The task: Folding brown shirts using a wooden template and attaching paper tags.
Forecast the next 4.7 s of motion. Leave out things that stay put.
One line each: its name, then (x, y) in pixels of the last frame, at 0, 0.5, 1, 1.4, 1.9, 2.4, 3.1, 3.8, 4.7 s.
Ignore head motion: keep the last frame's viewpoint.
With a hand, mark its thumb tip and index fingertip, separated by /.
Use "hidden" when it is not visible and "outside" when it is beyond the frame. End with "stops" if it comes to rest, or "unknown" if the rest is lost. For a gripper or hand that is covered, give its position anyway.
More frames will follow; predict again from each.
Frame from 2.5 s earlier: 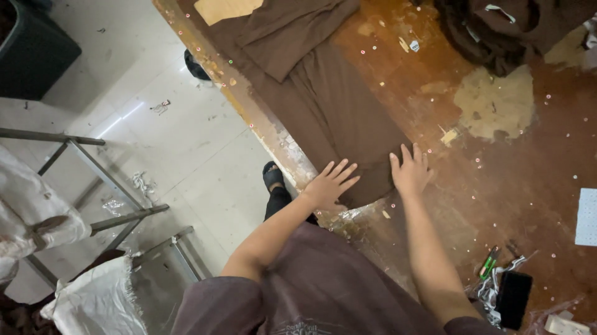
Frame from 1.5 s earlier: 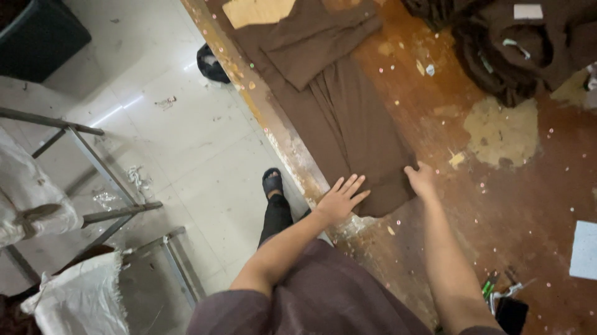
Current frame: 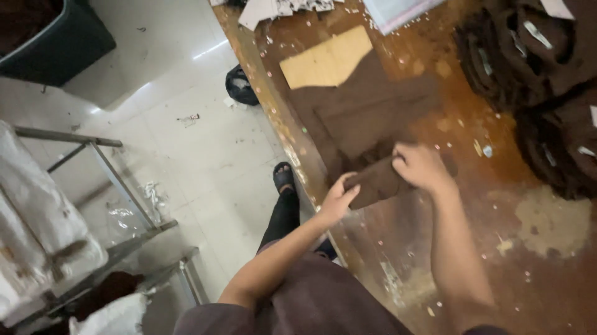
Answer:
brown shirt: (373, 140) (338, 99) (345, 108) (354, 152) (356, 169) (364, 177) (361, 176) (360, 171) (371, 167)
wooden folding board: (326, 61) (326, 61) (337, 53) (370, 216) (357, 225) (366, 233) (366, 233) (369, 233) (382, 213)
left hand: (358, 185)/(357, 172) (290, 85)/(285, 88) (298, 90)/(287, 86) (302, 199)/(307, 195) (314, 198)/(307, 192) (328, 212)/(320, 202) (330, 219)/(324, 211) (322, 209)/(313, 199) (343, 209)/(335, 204)
right hand: (393, 158)/(397, 158) (334, 56)/(335, 43) (376, 90)/(393, 83) (416, 161)/(412, 147) (397, 186)/(403, 176) (401, 201)/(414, 193) (405, 196)/(409, 189) (408, 232)/(412, 228) (375, 222)/(374, 223)

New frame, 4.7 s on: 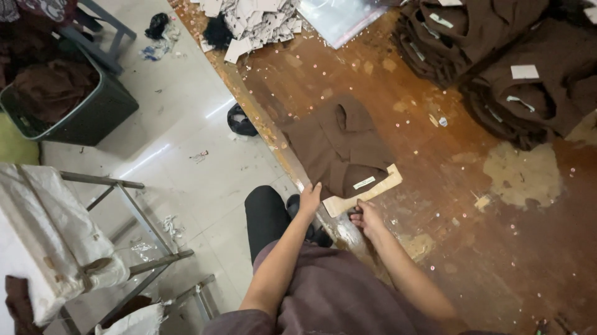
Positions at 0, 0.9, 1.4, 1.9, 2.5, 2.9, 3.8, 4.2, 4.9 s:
brown shirt: (338, 145) (341, 147) (336, 148) (339, 148) (369, 175) stops
wooden folding board: (364, 193) (473, 199) stops
left hand: (319, 182)/(315, 184) (320, 183)/(319, 184) (319, 182)/(320, 182) (321, 179)/(320, 182) (322, 177)/(319, 183) (321, 177)/(319, 182) (322, 178)/(317, 180) (322, 179)/(320, 181) (333, 186)/(321, 182)
right hand: (359, 202)/(359, 204) (466, 217)/(486, 217) (357, 159)/(365, 144) (357, 160)/(367, 147) (364, 209)/(382, 194) (365, 204)/(382, 187) (367, 206)/(383, 189) (368, 207)/(384, 189) (372, 220)/(385, 196)

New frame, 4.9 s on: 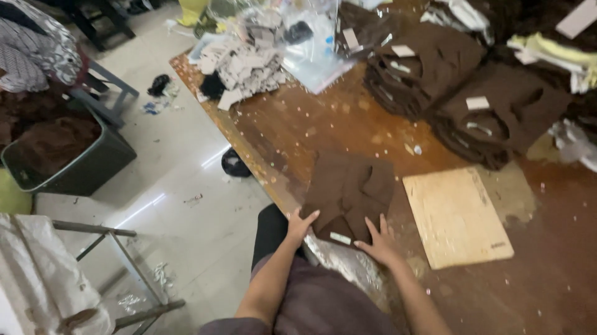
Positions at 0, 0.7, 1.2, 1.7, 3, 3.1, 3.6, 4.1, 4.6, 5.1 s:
brown shirt: (350, 197) (351, 162) (350, 159) (316, 128) (305, 109) stops
white paper tag: hidden hidden hidden hidden (212, 83) (205, 81) (204, 84) (191, 90) (191, 94) (213, 88)
black tag string: hidden hidden hidden hidden hidden hidden hidden hidden (216, 106) (244, 107)
left hand: (318, 212)/(307, 209) (321, 184)/(308, 174) (317, 178)/(309, 170) (272, 130)/(269, 122) (206, 85)/(207, 83) (198, 83)/(200, 81) (202, 89)/(200, 87) (188, 94)/(188, 89) (193, 93)/(197, 93) (217, 91)/(222, 88)
right hand: (357, 241)/(368, 217) (368, 208)/(373, 193) (361, 202)/(369, 192) (304, 153)/(316, 146) (281, 132)/(295, 126) (280, 131)/(295, 127) (280, 132)/(294, 126) (272, 118)/(275, 106) (221, 113)/(220, 110) (244, 87)/(242, 85)

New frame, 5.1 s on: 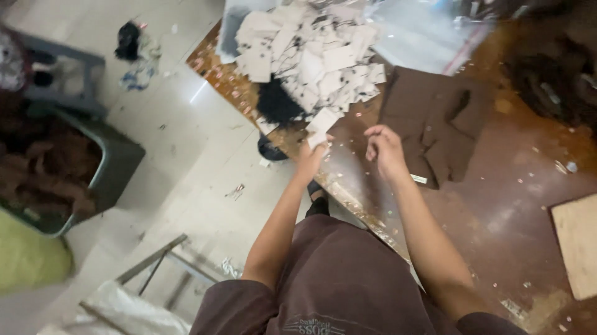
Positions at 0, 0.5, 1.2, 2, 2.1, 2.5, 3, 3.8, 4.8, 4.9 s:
brown shirt: (435, 126) (435, 126) (435, 126) (435, 126) (435, 126) (435, 126) (435, 126) (435, 126) (462, 178) (466, 180)
white paper tag: (317, 140) (413, 165) (461, 184) (457, 209) (456, 218) (476, 174) (485, 192) (479, 218) (465, 254) (465, 255)
black tag string: (361, 156) (436, 174) (460, 194) hidden hidden hidden (497, 199) (513, 221) hidden hidden
left hand: (326, 146)/(330, 138) (424, 172)/(431, 165) (468, 196)/(470, 191) (468, 214)/(473, 213) (467, 222)/(472, 223) (480, 179)/(475, 176) (493, 201)/(497, 194) (446, 215)/(457, 196) (451, 235)/(448, 229) (456, 235)/(450, 230)
right hand: (372, 140)/(368, 135) (441, 182)/(437, 174) (477, 199)/(474, 202) (489, 198)/(484, 196) (516, 199)/(511, 198) (496, 202)/(491, 201) (500, 198)/(494, 198) (548, 219)/(538, 222) (446, 231)/(440, 230) (443, 228)/(437, 227)

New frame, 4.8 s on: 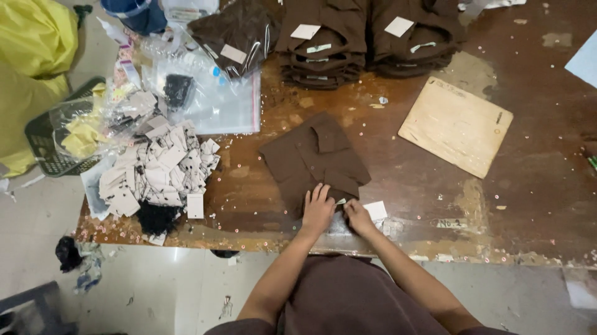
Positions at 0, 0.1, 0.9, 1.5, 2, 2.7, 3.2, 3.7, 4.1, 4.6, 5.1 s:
brown shirt: (314, 163) (314, 163) (315, 163) (313, 163) (313, 163) (313, 163) (313, 163) (313, 163) (312, 164) (307, 147) (308, 147)
white paper tag: (375, 211) (374, 212) (358, 215) (343, 218) (341, 216) (342, 215) (342, 216) (338, 214) (342, 211) (336, 170) (345, 187)
left hand: (335, 208)/(330, 206) (334, 205)/(329, 205) (319, 186)/(318, 188) (325, 191)/(318, 178) (333, 200)/(336, 188) (334, 201)/(338, 191) (333, 200)/(338, 191) (337, 200)/(334, 189) (324, 204)/(324, 197) (303, 190)/(306, 174) (305, 191)/(307, 171)
right hand: (346, 206)/(344, 209) (341, 206)/(339, 208) (344, 221)/(344, 210) (343, 209)/(344, 208) (338, 204)/(338, 198) (337, 202)/(335, 200) (338, 202)/(337, 200) (337, 203)/(336, 200) (336, 219)/(346, 210) (342, 172)/(341, 168) (345, 186)/(342, 175)

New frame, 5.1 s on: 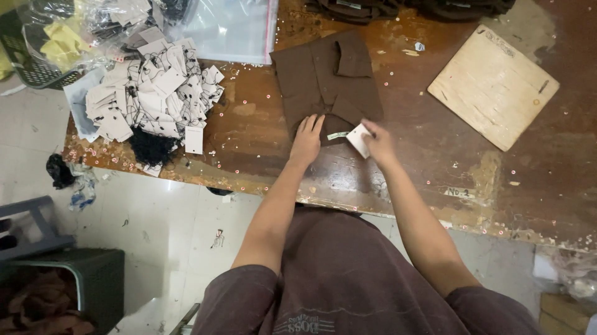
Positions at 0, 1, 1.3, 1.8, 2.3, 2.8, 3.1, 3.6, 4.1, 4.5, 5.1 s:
brown shirt: (326, 88) (330, 109) (329, 111) outside outside outside outside outside hidden hidden hidden
white paper tag: (360, 140) hidden hidden hidden outside outside hidden hidden hidden hidden hidden
left hand: (316, 137)/(322, 116) (309, 147)/(291, 142) (323, 132)/(295, 134) outside (338, 12)/outside (434, 164)/(444, 146) (556, 183)/(566, 164) outside outside outside outside
right hand: (361, 138)/(360, 125) (365, 131)/(362, 129) (347, 92)/(367, 91) outside (385, 68)/(395, 58) (436, 162)/(446, 152) (565, 170)/(573, 162) outside outside outside outside

